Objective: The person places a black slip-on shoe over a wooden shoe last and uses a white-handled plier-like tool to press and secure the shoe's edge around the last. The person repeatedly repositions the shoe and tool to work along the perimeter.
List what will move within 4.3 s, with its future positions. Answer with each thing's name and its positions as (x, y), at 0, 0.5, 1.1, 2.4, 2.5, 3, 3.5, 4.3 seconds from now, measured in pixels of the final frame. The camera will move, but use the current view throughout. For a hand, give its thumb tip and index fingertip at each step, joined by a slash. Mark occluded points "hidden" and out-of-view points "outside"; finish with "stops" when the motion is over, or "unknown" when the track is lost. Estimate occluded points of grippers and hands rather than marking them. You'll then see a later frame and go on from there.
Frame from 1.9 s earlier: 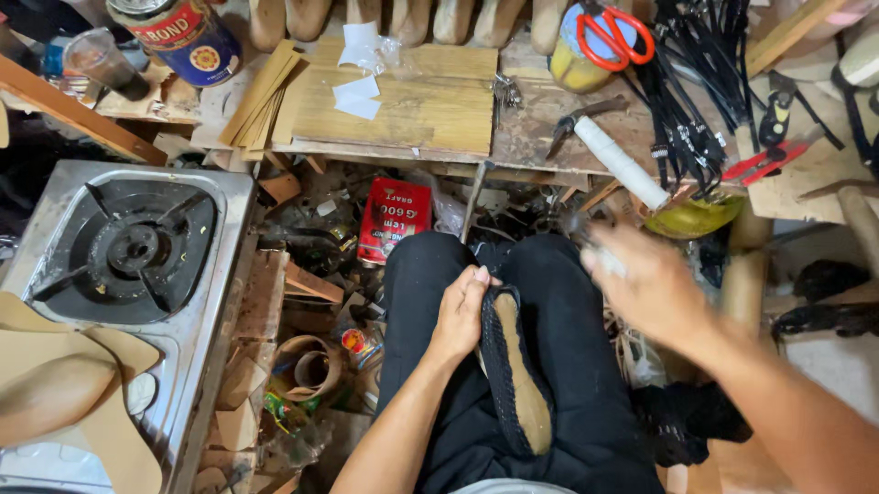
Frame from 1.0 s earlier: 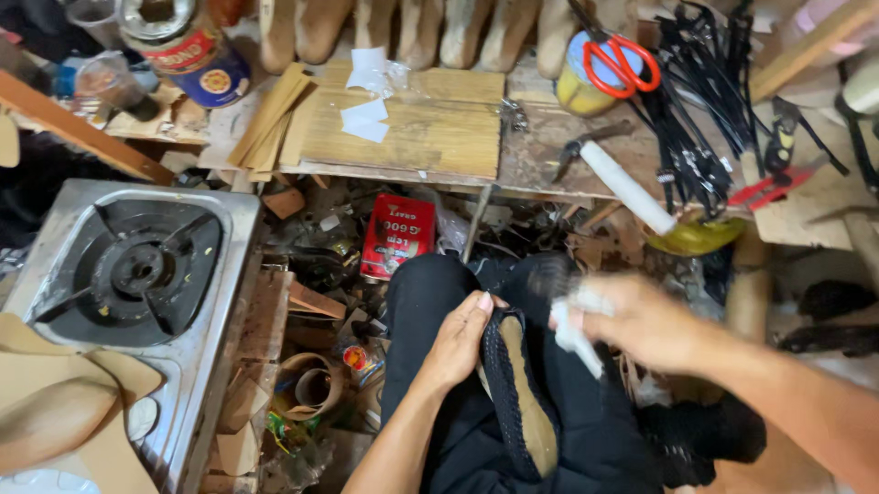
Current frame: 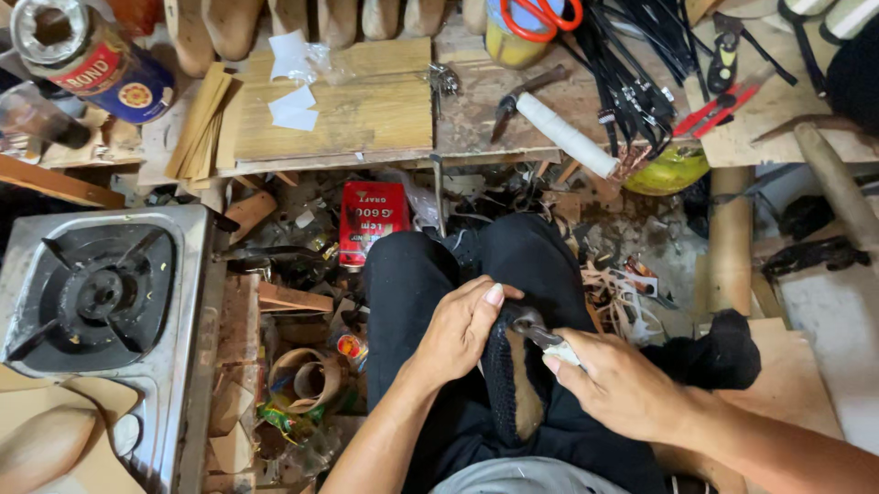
white-handled lasting pliers: (554, 346) (549, 356) (570, 344) (570, 317) (569, 316) (564, 327) (573, 331) (552, 350)
left hand: (498, 292)/(514, 298) (495, 313)/(506, 312) (475, 293)/(492, 298) (528, 315)/(532, 265) (533, 316)/(538, 264) (530, 314)/(531, 267) (533, 318)/(536, 269) (516, 320)/(530, 292)
right hand: (548, 359)/(549, 347) (545, 367)/(543, 369) (556, 353)/(552, 340) (572, 337)/(560, 298) (586, 342)/(565, 291) (564, 347)/(553, 312) (570, 348)/(560, 304) (562, 374)/(557, 317)

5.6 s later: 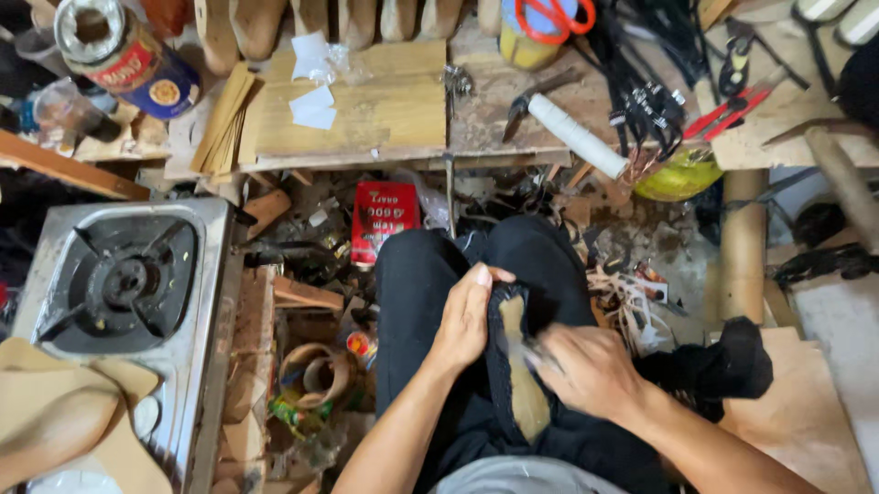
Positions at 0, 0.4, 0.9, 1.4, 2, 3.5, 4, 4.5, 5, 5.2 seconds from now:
black slip-on shoe on wooden last: (518, 364) (511, 364) (454, 300) (450, 301) (466, 299) (508, 298) (499, 309) (489, 285) stops
white-handled lasting pliers: (543, 357) (530, 339) (491, 331) (493, 313) (476, 338) (562, 419) stops
hammer with white-wrapped handle: (563, 128) (563, 128) (563, 128) (563, 128) (563, 128) (563, 128) (563, 128) (557, 119) (500, 318) (553, 331)
left hand: (483, 274)/(504, 282) (470, 276)/(493, 282) (431, 304)/(434, 277) (434, 309)/(434, 278) (442, 316)/(440, 289) (431, 307)/(440, 288) (461, 352)/(449, 287) (458, 328)/(447, 276) (456, 327)/(426, 270) (458, 331)/(428, 275)
right hand: (528, 353)/(548, 345) (524, 344)/(537, 346) (497, 343)/(476, 350) (505, 331)/(481, 302) (477, 349)/(469, 318) (456, 328)/(438, 305) (524, 208)/(520, 192) (555, 133)/(554, 105) (507, 325)/(503, 321) (529, 342)/(516, 314)

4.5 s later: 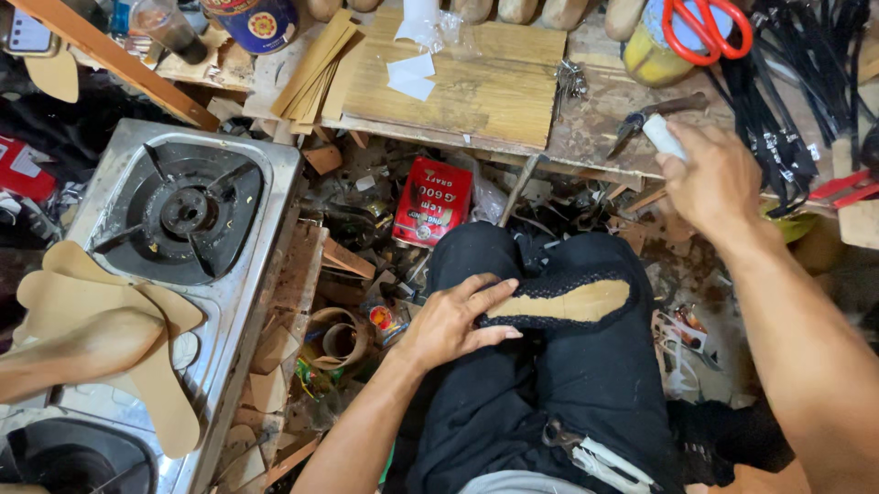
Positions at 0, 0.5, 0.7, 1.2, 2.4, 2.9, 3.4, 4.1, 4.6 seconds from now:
black slip-on shoe on wooden last: (556, 303) (548, 303) (549, 307) (547, 302) (545, 300) (553, 315) (560, 330) (553, 313) (552, 309)
hammer with white-wrapped handle: (670, 144) (561, 339) (630, 373) (636, 428) hidden hidden hidden (612, 352) (586, 337)
left hand: (513, 339)/(512, 282) (508, 337)/(490, 270) (509, 340)/(490, 276) (506, 340)/(483, 277) (494, 329)/(477, 283) (482, 260)/(460, 231) (511, 347)/(485, 299) (503, 343)/(487, 285) (503, 338)/(485, 276)
right hand: (662, 158)/(669, 128) (564, 348)/(558, 342) (595, 376)/(586, 343) (559, 397)/(555, 357) unknown

